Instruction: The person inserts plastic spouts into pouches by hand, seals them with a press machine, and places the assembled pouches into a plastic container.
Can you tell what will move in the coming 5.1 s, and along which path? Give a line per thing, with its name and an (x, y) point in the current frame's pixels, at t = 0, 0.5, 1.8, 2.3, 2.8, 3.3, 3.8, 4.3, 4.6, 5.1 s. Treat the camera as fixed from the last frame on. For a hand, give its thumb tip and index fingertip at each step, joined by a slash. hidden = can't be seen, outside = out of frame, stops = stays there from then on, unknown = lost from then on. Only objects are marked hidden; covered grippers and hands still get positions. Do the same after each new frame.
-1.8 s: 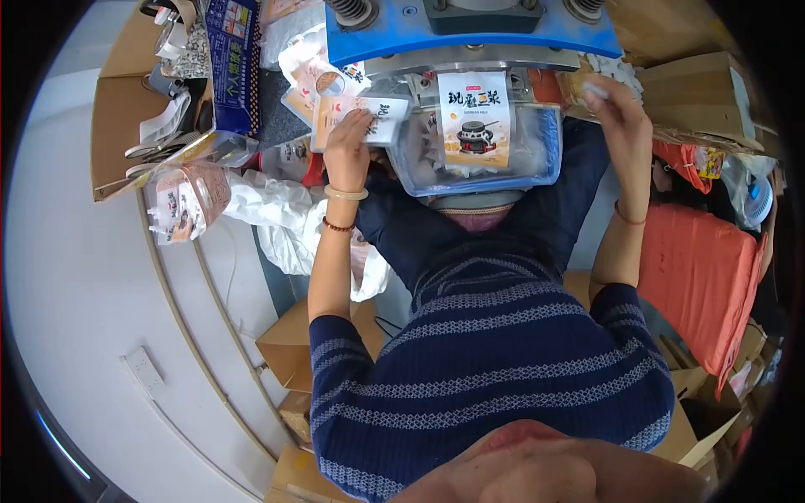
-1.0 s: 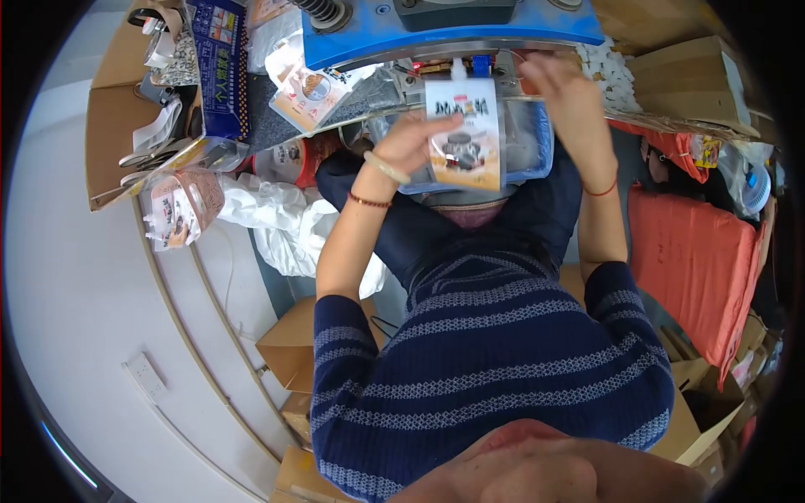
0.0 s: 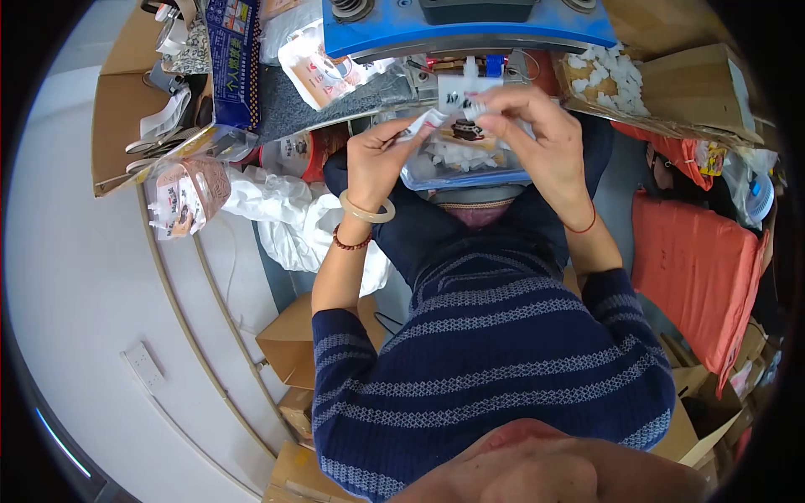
printed soy milk pouch: (421, 124) (470, 149) (475, 107) (475, 107) hidden hidden hidden hidden hidden hidden
printed soy milk pouch: hidden hidden hidden (360, 89) (361, 90) (434, 128) (476, 149) (475, 114) (475, 114) hidden
printed soy milk pouch: hidden hidden hidden hidden hidden hidden hidden (354, 87) (363, 107) (466, 154)
white plastic spout: (473, 108) (493, 95) hidden (469, 97) hidden hidden hidden hidden hidden hidden
white plastic spout: hidden hidden hidden hidden hidden (477, 115) (481, 86) hidden hidden hidden
white plastic spout: hidden hidden hidden hidden hidden hidden hidden hidden (543, 103) (481, 124)
left hand: (423, 133)/(420, 121) (471, 133)/(475, 130) (355, 56)/(340, 37) (390, 115)/(368, 85) (361, 112)/(369, 91) (421, 140)/(425, 124) (464, 134)/(474, 130) (395, 87)/(384, 77) (368, 126)/(372, 110) (450, 151)/(455, 145)
right hand: (487, 123)/(483, 104) (499, 96)/(498, 84) (573, 66)/(577, 47) (589, 82)/(584, 67) (462, 138)/(461, 133) (488, 125)/(485, 103) (509, 85)/(511, 70) (588, 68)/(594, 57) (548, 111)/(548, 93) (482, 130)/(476, 112)

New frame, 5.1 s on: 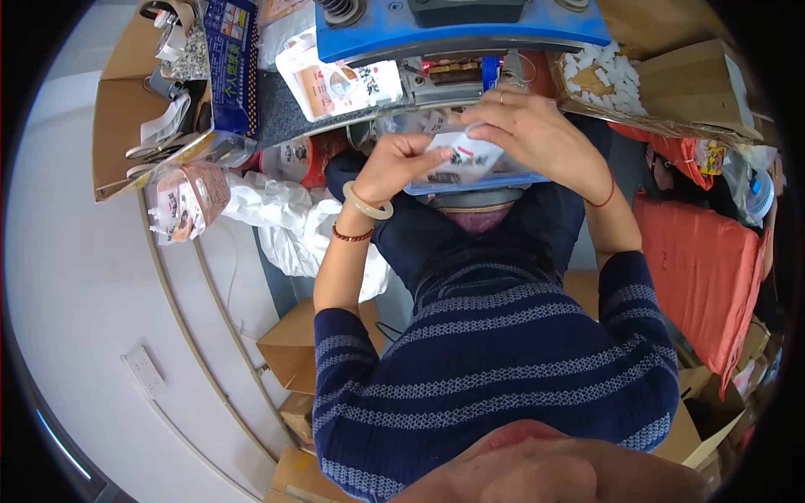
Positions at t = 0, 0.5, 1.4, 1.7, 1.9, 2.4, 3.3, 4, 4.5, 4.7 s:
printed soy milk pouch: (462, 157) (469, 116) hidden hidden hidden hidden hidden hidden hidden hidden
printed soy milk pouch: hidden hidden (459, 140) (468, 118) (470, 115) (467, 110) hidden hidden hidden hidden
printed soy milk pouch: hidden hidden hidden hidden hidden (387, 110) (473, 115) (464, 115) hidden hidden
printed soy milk pouch: hidden hidden hidden hidden hidden hidden hidden (402, 114) (469, 144) (470, 116)
white plastic spout: hidden hidden (468, 117) (463, 64) hidden hidden hidden hidden hidden hidden
white plastic spout: hidden hidden hidden hidden hidden (486, 136) hidden (459, 66) hidden hidden
white plastic spout: hidden hidden hidden hidden hidden hidden hidden (485, 120) (475, 80) hidden
left hand: (446, 155)/(451, 149) (448, 106)/(451, 111) (432, 155)/(438, 146) (448, 101)/(457, 102) (446, 104)/(452, 102) (366, 138)/(370, 118) (449, 102)/(456, 103) (385, 136)/(390, 115) (454, 126)/(463, 126) (453, 94)/(463, 97)
right hand: (476, 134)/(470, 115) (571, 78)/(566, 67) (484, 115)/(474, 97) (573, 73)/(581, 71) (581, 74)/(584, 65) (491, 142)/(490, 126) (583, 62)/(583, 52) (494, 130)/(490, 109) (506, 84)/(510, 64) (582, 71)/(585, 63)

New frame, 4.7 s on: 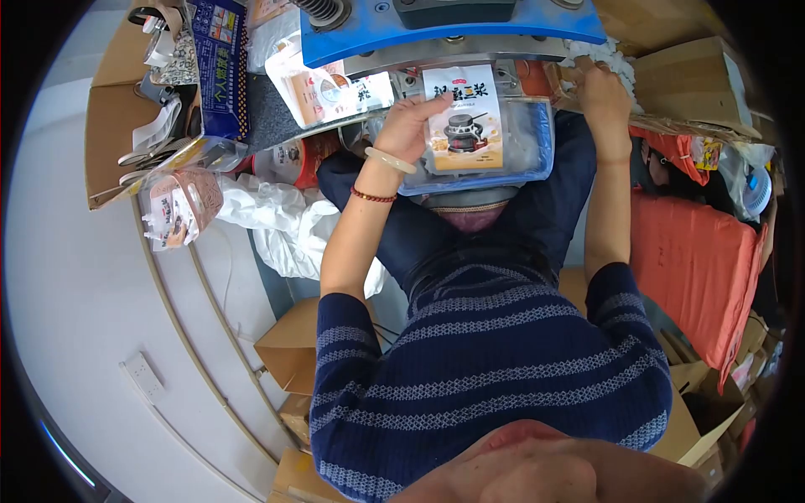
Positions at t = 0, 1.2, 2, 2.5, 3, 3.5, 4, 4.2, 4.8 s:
printed soy milk pouch: hidden (460, 143) (459, 112) hidden hidden hidden hidden hidden hidden
printed soy milk pouch: hidden hidden (359, 111) (452, 164) (460, 108) (460, 108) hidden hidden hidden
printed soy milk pouch: hidden hidden hidden hidden hidden (382, 111) (455, 159) (458, 117) (457, 112)
white plastic spout: hidden hidden (481, 124) (468, 102) hidden hidden hidden hidden hidden
white plastic spout: hidden hidden hidden hidden hidden (479, 129) (468, 95) hidden hidden
left hand: (444, 95)/(454, 97) (441, 122)/(451, 123) (355, 137)/(358, 117) (442, 143)/(450, 142) (379, 87)/(372, 78) (369, 138)/(373, 116) (445, 138)/(453, 137) (439, 88)/(452, 95) (343, 128)/(349, 108)
right hand: (576, 69)/(579, 60) (517, 83)/(513, 65) (492, 131)/(489, 118) (473, 110)/(470, 92) (574, 62)/(577, 57) (486, 142)/(476, 119) (478, 104)/(480, 87) (583, 62)/(587, 56) (511, 122)/(507, 104)

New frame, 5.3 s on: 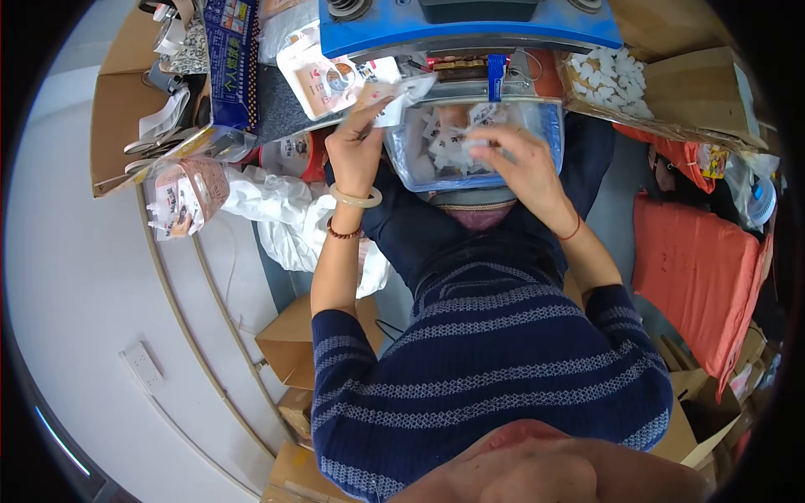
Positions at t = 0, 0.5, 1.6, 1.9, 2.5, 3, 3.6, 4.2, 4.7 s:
printed soy milk pouch: (396, 98) (477, 151) (465, 129) (465, 129) hidden hidden hidden hidden hidden
printed soy milk pouch: hidden hidden (353, 84) (386, 114) (448, 122) (467, 124) (478, 115) (474, 108) hidden
printed soy milk pouch: hidden hidden hidden hidden hidden hidden hidden (364, 107) (456, 166)
white plastic spout: (475, 146) (481, 89) (468, 65) hidden hidden hidden hidden hidden hidden
white plastic spout: hidden hidden (550, 92) (472, 143) (456, 142) (478, 103) hidden hidden hidden
left hand: (377, 129)/(382, 107) (455, 135)/(465, 130) (361, 99)/(366, 81) (379, 126)/(382, 110) (440, 128)/(448, 127) (463, 134)/(460, 131) (467, 89)/(475, 88) (361, 128)/(368, 107) (454, 153)/(459, 152)
right hand: (477, 155)/(476, 136) (511, 93)/(508, 75) (554, 103)/(550, 83) (481, 149)/(478, 129) (471, 147)/(463, 131) (496, 106)/(491, 85) (586, 70)/(586, 59) (555, 107)/(557, 88) (486, 118)/(482, 99)

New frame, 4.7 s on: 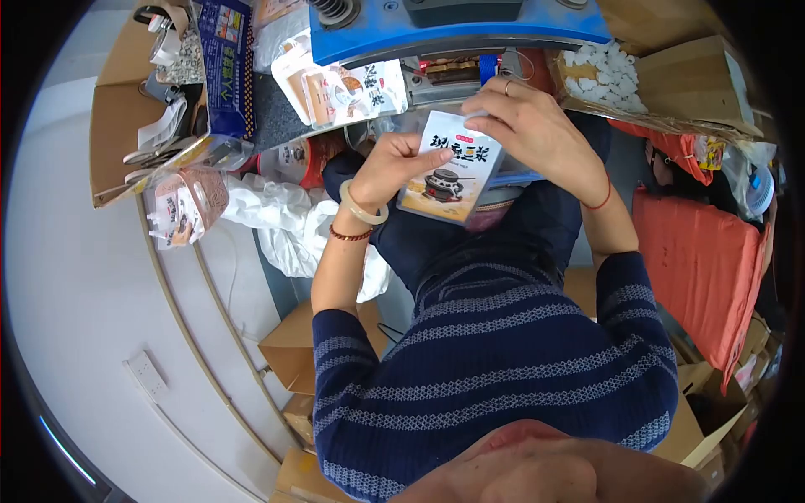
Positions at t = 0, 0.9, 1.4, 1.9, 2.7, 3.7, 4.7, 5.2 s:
printed soy milk pouch: (449, 167) (475, 144) (470, 119) (466, 112) hidden hidden hidden hidden
printed soy milk pouch: hidden hidden hidden (346, 111) (468, 125) (458, 120) hidden hidden
printed soy milk pouch: hidden hidden hidden hidden hidden (404, 119) (465, 117) (465, 117)
white plastic spout: (473, 116) (492, 107) hidden hidden hidden hidden hidden hidden
white plastic spout: hidden hidden (575, 88) (581, 75) (465, 65) (455, 67) hidden hidden
white plastic spout: hidden hidden hidden hidden hidden (477, 125) (465, 92) (457, 73)
left hand: (448, 155)/(453, 154) (460, 147)/(459, 142) (454, 98)/(461, 101) (353, 128)/(358, 106) (453, 111)/(465, 114) (391, 136)/(393, 116) (384, 98)/(362, 81) (406, 142)/(408, 126)
right hand: (477, 119)/(473, 100) (491, 114)/(487, 101) (588, 71)/(585, 66) (582, 81)/(584, 69) (545, 73)/(552, 59) (482, 132)/(480, 109) (566, 63)/(568, 51) (471, 132)/(468, 112)

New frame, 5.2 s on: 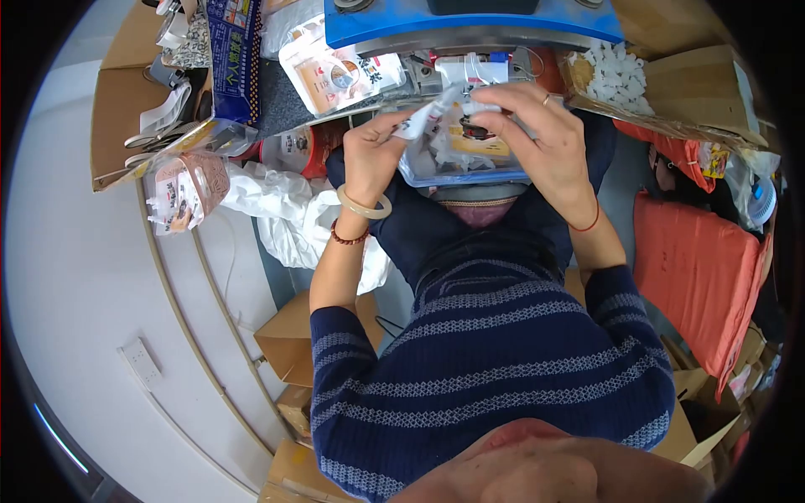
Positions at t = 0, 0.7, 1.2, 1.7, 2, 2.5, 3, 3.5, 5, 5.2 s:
printed soy milk pouch: (425, 121) (472, 107) (471, 109) (342, 176) (299, 157) hidden hidden hidden hidden hidden
printed soy milk pouch: hidden hidden hidden hidden hidden hidden hidden hidden (439, 119) (463, 122)
white plastic spout: hidden hidden hidden hidden hidden hidden hidden hidden (501, 119) (491, 99)
left hand: (414, 131)/(417, 116) (463, 85)/(470, 88) (462, 115)/(472, 112) (336, 186)/(341, 179) (291, 170)/(293, 167) (162, 198)/(160, 196) (162, 197)/(169, 199) (481, 163)/(475, 140) (440, 128)/(435, 118) (456, 133)/(454, 127)
right hand: (483, 123)/(481, 102) (579, 64)/(580, 57) (588, 55)/(592, 47) (596, 70)/(600, 60) (586, 67)/(591, 55) (586, 63)/(593, 54) (586, 69)/(594, 58) (585, 67)/(591, 59) (507, 128)/(507, 107) (498, 110)/(495, 87)

